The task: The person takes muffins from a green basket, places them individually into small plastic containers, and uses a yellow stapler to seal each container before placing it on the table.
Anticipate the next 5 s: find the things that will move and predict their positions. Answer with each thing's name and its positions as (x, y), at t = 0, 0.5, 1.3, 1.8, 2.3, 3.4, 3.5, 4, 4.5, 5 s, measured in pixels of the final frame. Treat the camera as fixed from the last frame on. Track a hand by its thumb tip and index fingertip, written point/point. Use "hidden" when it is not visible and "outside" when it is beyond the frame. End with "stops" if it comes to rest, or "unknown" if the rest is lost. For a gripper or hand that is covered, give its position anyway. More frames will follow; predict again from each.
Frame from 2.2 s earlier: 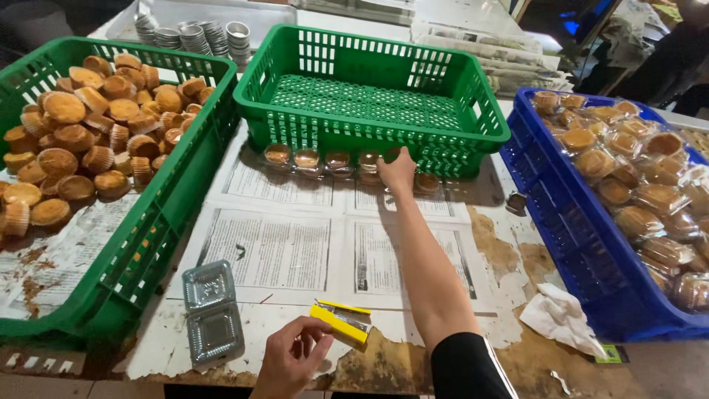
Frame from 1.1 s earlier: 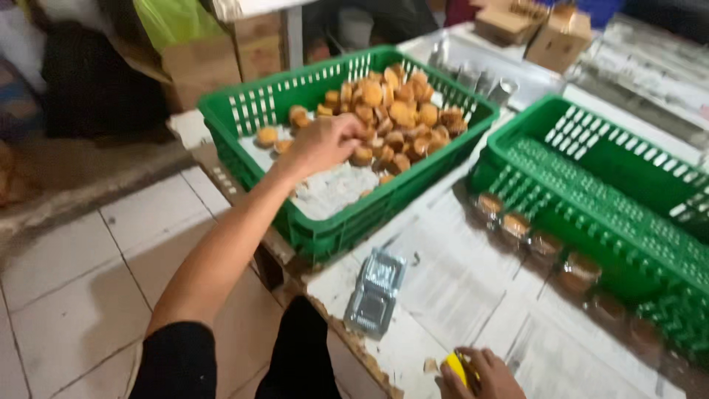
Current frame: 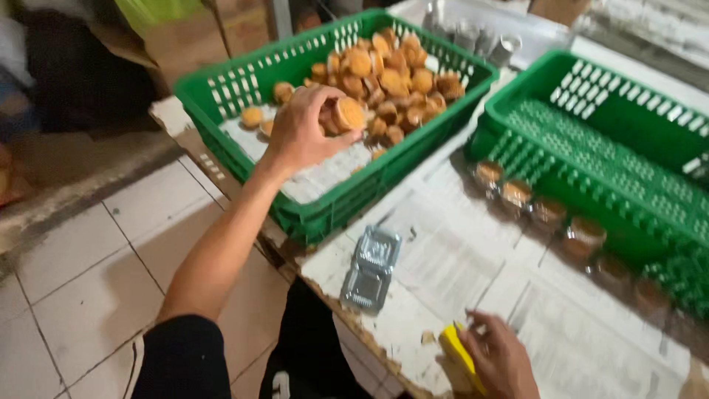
muffin in paper liner: (345, 115) (423, 271) (441, 281) (441, 280) (441, 280) (433, 329) (436, 328) (410, 343) (296, 382) (311, 340)
clear plastic clamshell container: hidden hidden hidden (382, 263) (386, 336) (412, 361) (416, 356) (403, 372) outside (309, 362)
left hand: (357, 146)/(341, 109) (418, 293)/(416, 246) (368, 250)/(362, 245) (370, 259)/(362, 261) (391, 293)/(377, 298) (412, 324)/(424, 307) (417, 326)/(428, 307) (390, 344)/(394, 314) outside/(292, 355) (295, 346)/(305, 310)
right hand: (455, 338)/(463, 315) (431, 273)/(438, 248) (430, 273)/(442, 257) (398, 257)/(406, 252) (429, 301)/(446, 260) (440, 365)/(420, 305) (442, 364)/(423, 302) (423, 372)/(407, 306) outside outside

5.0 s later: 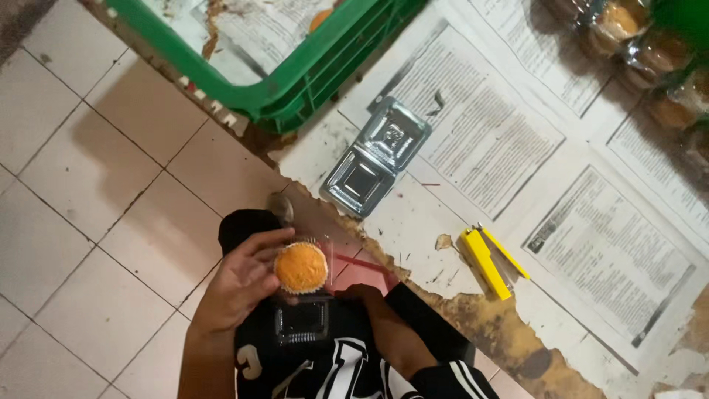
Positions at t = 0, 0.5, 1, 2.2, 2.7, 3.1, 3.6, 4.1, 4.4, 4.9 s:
muffin in paper liner: (301, 267) (329, 324) outside (408, 335) (404, 334) (397, 325) (389, 318) (384, 317) (387, 316) (391, 316)
clear plastic clamshell container: (302, 293) (332, 357) outside (408, 332) (405, 331) (398, 324) (392, 318) (388, 319) (391, 316) (395, 317)
left hand: (281, 281)/(289, 226) (301, 353)/(308, 286) outside/(336, 347) (398, 351)/(399, 296) (403, 336)/(410, 302) (410, 333)/(407, 291) (403, 322)/(397, 286) (398, 320)/(392, 285) (403, 319)/(397, 283) (409, 322)/(404, 284)
right hand: (343, 290)/(348, 290) (361, 288)/(353, 275) outside/(395, 382) (419, 355)/(440, 328) (424, 331)/(432, 312) (426, 322)/(427, 323) (460, 309)/(460, 309) (486, 262)/(523, 237) (481, 260)/(513, 236) (490, 265)/(532, 234)

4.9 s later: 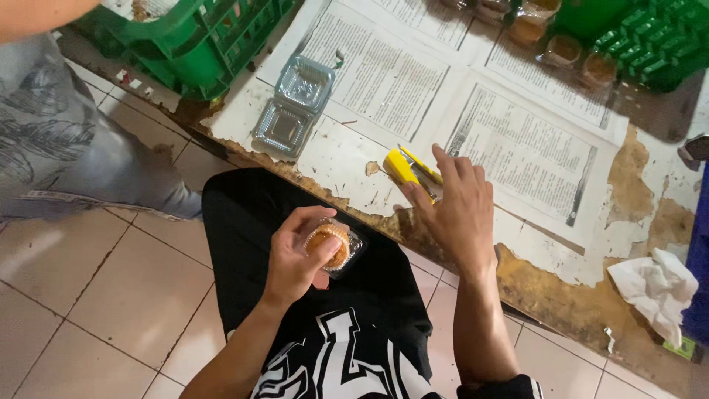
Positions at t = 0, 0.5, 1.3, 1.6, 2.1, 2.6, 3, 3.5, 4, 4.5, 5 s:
yellow stapler: (410, 173) (410, 173) (410, 173) (410, 173) (410, 173) (421, 175) (463, 128) (485, 94) (471, 119) (453, 133) (461, 134)
muffin in paper liner: (328, 245) (329, 246) (342, 228) (357, 205) (378, 181) (366, 178) (363, 179) (366, 167) (372, 153) (373, 153) (384, 152)
clear plastic clamshell container: (332, 245) (332, 245) (344, 229) (357, 205) (379, 179) (368, 178) (366, 178) (366, 164) (374, 149) (374, 151) (384, 150)
left hand: (344, 244)/(335, 216) (340, 240)/(333, 213) (354, 219)/(347, 198) (368, 197)/(362, 178) (391, 172)/(382, 153) (376, 167)/(362, 149) (380, 171)/(367, 148) (385, 159)/(371, 137) (392, 155)/(379, 128) (396, 171)/(388, 136) (412, 174)/(405, 135)
right hand: (408, 184)/(435, 151) (417, 188)/(440, 154) (432, 180)/(453, 149) (443, 166)/(455, 143) (475, 117)/(496, 106) (413, 191)/(425, 174) (475, 142)/(449, 116) (487, 105)/(468, 75) (469, 140)/(463, 91) (446, 160)/(436, 116) (450, 158)/(445, 117)

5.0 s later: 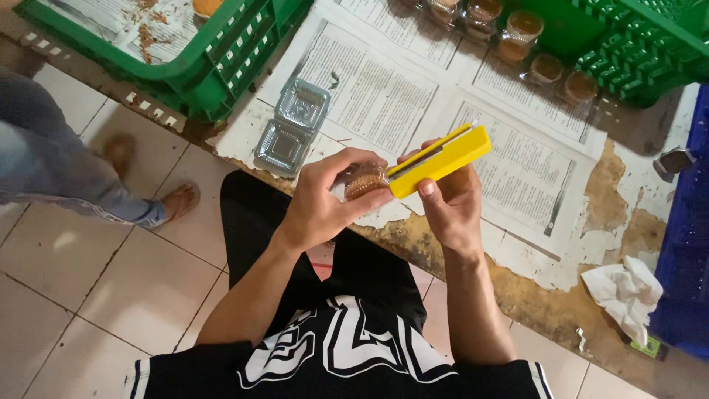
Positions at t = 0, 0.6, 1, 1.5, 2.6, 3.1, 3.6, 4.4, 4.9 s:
yellow stapler: (438, 160) (431, 139) (405, 187) (409, 194) stops
muffin in paper liner: (366, 184) (363, 169) (362, 181) (456, 161) (553, 54) stops
clear plastic clamshell container: (366, 182) (363, 167) (362, 180) (457, 159) (553, 54) stops
muffin in paper liner: (208, 6) (208, 6) (208, 6) (208, 6) (208, 6) (208, 6) (208, 6) (215, 1) outside
left hand: (391, 199)/(385, 163) (396, 185)/(385, 151) (393, 179)/(380, 162) (484, 155)/(462, 138) (462, 151)/(462, 132) (395, 180)/(398, 167) (213, 100)/(212, 84) (234, 25)/outside outside
right hand: (426, 182)/(424, 144) (427, 155)/(428, 128) (391, 205)/(412, 177) (460, 178)/(477, 159) (567, 54)/(571, 75) (447, 173)/(446, 154) (319, 182)/(320, 164) (333, 175)/(337, 159) (325, 157)/(327, 134)

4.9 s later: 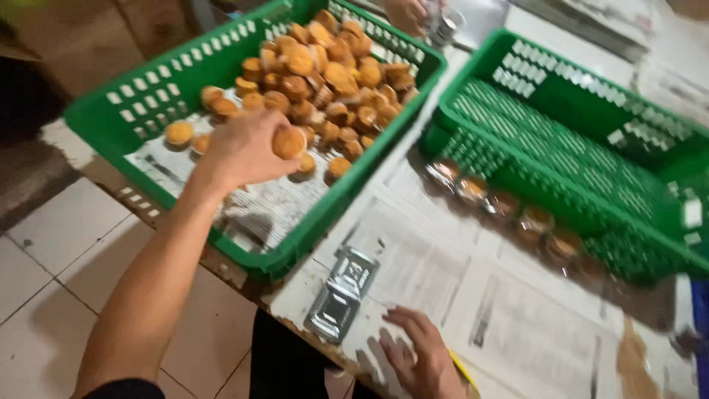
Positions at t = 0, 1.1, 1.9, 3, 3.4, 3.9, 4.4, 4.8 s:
muffin in paper liner: (289, 143) (426, 311) (430, 306) stops
stack of open plastic containers: (342, 294) (342, 294) (342, 294) (342, 294) (342, 294) (351, 299) (352, 303) (350, 314)
left hand: (301, 171)/(289, 141) (415, 331)/(423, 287) (340, 346)/(336, 341) (353, 331)/(340, 330) (347, 322)/(327, 300) (359, 326)/(342, 308) (355, 328)/(343, 312) (356, 333)/(330, 299)
right hand: (382, 341)/(386, 318) (433, 336)/(438, 284) (368, 356)/(359, 329) (364, 336)/(353, 337) (366, 323)/(362, 320) (365, 331)/(357, 325) (362, 333)/(355, 326) (371, 319)/(367, 317)

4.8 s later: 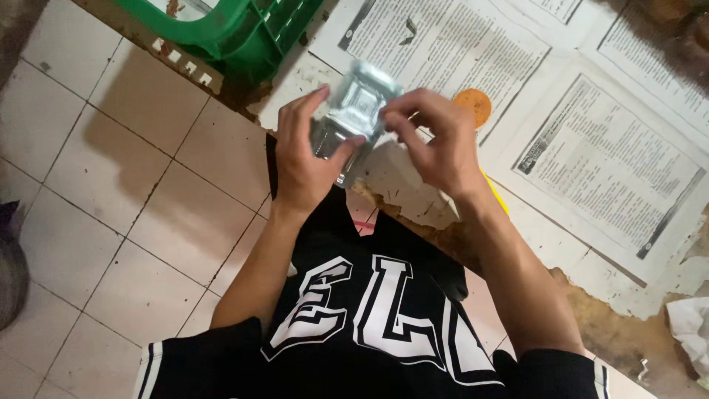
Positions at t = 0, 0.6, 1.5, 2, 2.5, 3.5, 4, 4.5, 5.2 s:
muffin in paper liner: (472, 107) (472, 107) (472, 107) (472, 107) (472, 107) (439, 185) (434, 184) (436, 187) (441, 212)
clear plastic clamshell container: (354, 120) (424, 109) (463, 208) (411, 164) (393, 195) (417, 218) (421, 221) (433, 203) (441, 210)
left hand: (363, 139)/(326, 94) (366, 159)/(354, 129) (411, 209)/(400, 206) (384, 156)/(393, 125) (398, 174)/(405, 170) (407, 168)/(425, 157) (405, 169)/(423, 156) (407, 172)/(425, 154) (444, 222)/(444, 182)
right hand: (381, 120)/(375, 117) (509, 122)/(492, 129) (536, 219)/(529, 210) (456, 229)/(441, 225) (462, 142)/(497, 88) (421, 214)/(440, 151) (437, 225)/(463, 160) (448, 241)/(461, 236) (460, 218)/(478, 199)

